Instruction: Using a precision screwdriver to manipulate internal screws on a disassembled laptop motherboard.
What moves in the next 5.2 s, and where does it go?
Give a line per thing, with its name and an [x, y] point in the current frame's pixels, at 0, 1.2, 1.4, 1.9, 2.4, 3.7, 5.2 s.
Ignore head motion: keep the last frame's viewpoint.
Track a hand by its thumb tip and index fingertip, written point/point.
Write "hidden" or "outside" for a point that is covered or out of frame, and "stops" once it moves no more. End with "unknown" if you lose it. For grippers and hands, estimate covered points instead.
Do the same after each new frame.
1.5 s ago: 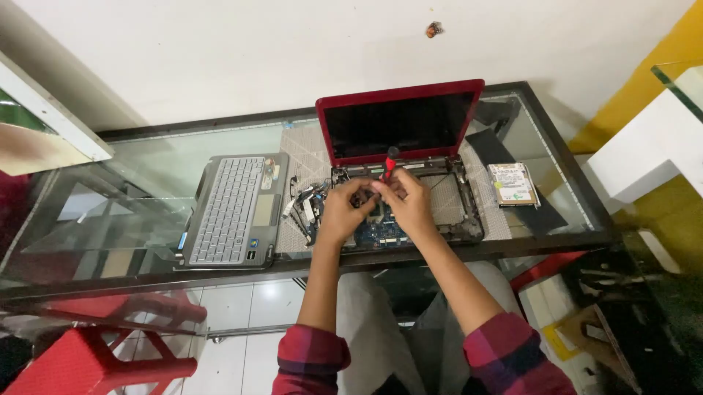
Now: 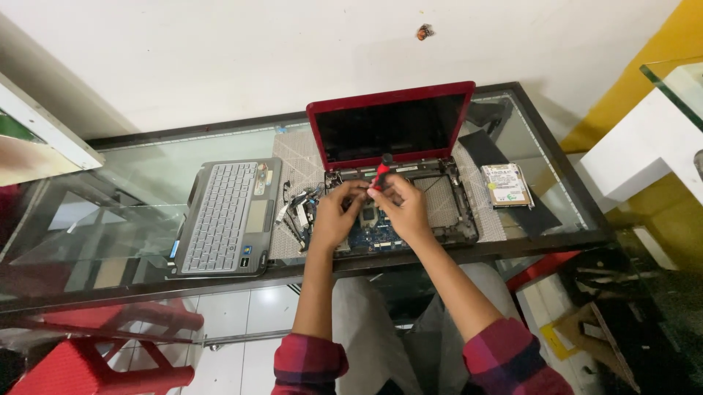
red and black precision screwdriver: [379, 179] [376, 199] [373, 202] [371, 192] [356, 195] [361, 203] [356, 205]
left hand: [366, 197]/[371, 185] [354, 190]/[363, 193] [351, 191]/[362, 192] [361, 220]/[365, 204] [366, 223]/[360, 209] [370, 226]/[362, 214] [355, 212]/[358, 206]
right hand: [370, 191]/[374, 181] [365, 209]/[366, 203] [363, 210]/[363, 205] [353, 210]/[373, 208] [364, 209]/[363, 195] [361, 215]/[364, 207] [356, 218]/[360, 210]

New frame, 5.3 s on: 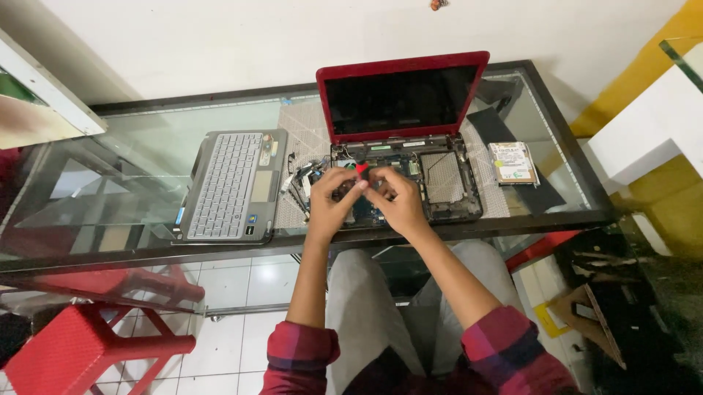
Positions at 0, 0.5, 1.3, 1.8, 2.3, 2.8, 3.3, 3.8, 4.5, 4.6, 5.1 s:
red and black precision screwdriver: [361, 174] [364, 167] [390, 190] [385, 189] [381, 191] [382, 190] [382, 193] [372, 199] [373, 197] [374, 199] [374, 203]
left hand: [367, 183]/[363, 174] [362, 179]/[364, 167] [339, 199]/[353, 184] [342, 197]/[351, 183] [344, 199]/[353, 187] [380, 222]/[371, 217] stops
right hand: [361, 185]/[366, 180] [364, 181]/[366, 173] [386, 203]/[381, 196] [383, 200]/[378, 194] [378, 203]/[379, 199] [372, 206]/[385, 199] [374, 205]/[371, 191] [369, 212]/[372, 197] [369, 214]/[375, 199] stops

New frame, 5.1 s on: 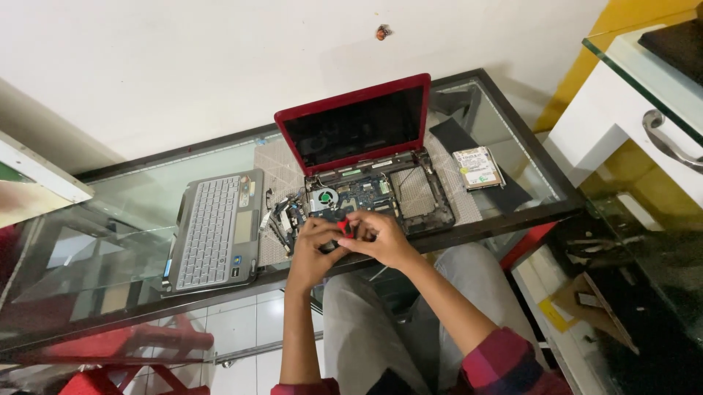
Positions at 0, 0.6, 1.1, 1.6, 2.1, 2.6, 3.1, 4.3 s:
red and black precision screwdriver: [345, 228] [339, 221] [339, 215] [343, 219] [339, 218] [344, 218] stops
right hand: [341, 243]/[348, 223] [343, 237]/[344, 224] [346, 228]/[344, 220] [343, 239]/[345, 221] stops

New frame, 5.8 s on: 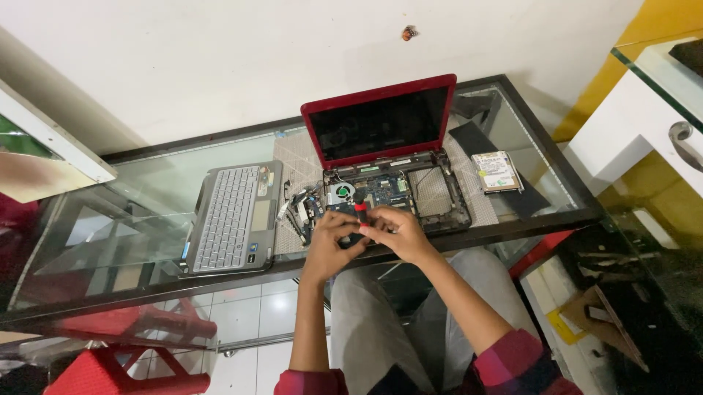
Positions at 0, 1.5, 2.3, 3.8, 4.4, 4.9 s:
red and black precision screwdriver: [361, 215] [362, 217] [409, 170] [399, 173] [414, 186] [409, 190]
left hand: [370, 243]/[364, 236] [371, 240]/[365, 237] [369, 237]/[366, 230] [392, 200]/[392, 196] [402, 202]/[398, 207] [402, 208]/[402, 210]
right hand: [361, 230]/[362, 219] [367, 227]/[362, 218] [404, 186]/[403, 172] [398, 191]/[406, 176] [412, 202]/[410, 193] [407, 205]/[411, 197]

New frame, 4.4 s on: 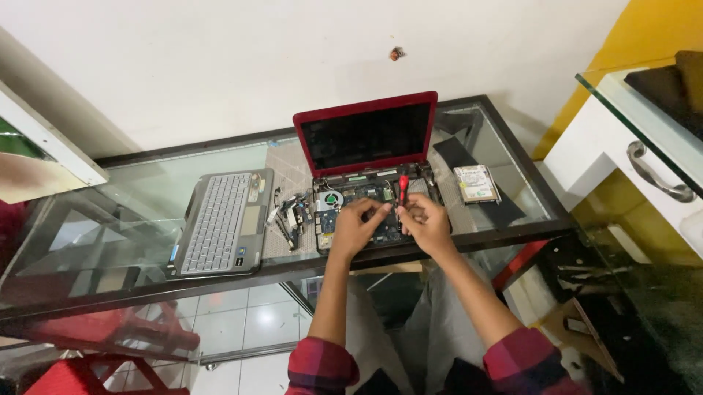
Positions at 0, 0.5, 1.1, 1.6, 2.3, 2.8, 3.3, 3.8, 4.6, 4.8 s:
red and black precision screwdriver: [402, 194] [397, 197] stops
left hand: [390, 208]/[387, 213] [390, 214]/[390, 216] [388, 225]/[389, 223] [395, 236]/[392, 225] [397, 235]/[390, 226] [395, 236]/[391, 226] [399, 230]/[395, 223] stops
right hand: [400, 209]/[398, 201] [395, 212]/[399, 204] [386, 220]/[396, 213] [384, 220]/[397, 213] [394, 210]/[396, 215] [387, 216]/[397, 216] [395, 208]/[394, 211] [391, 214]/[399, 212] stops

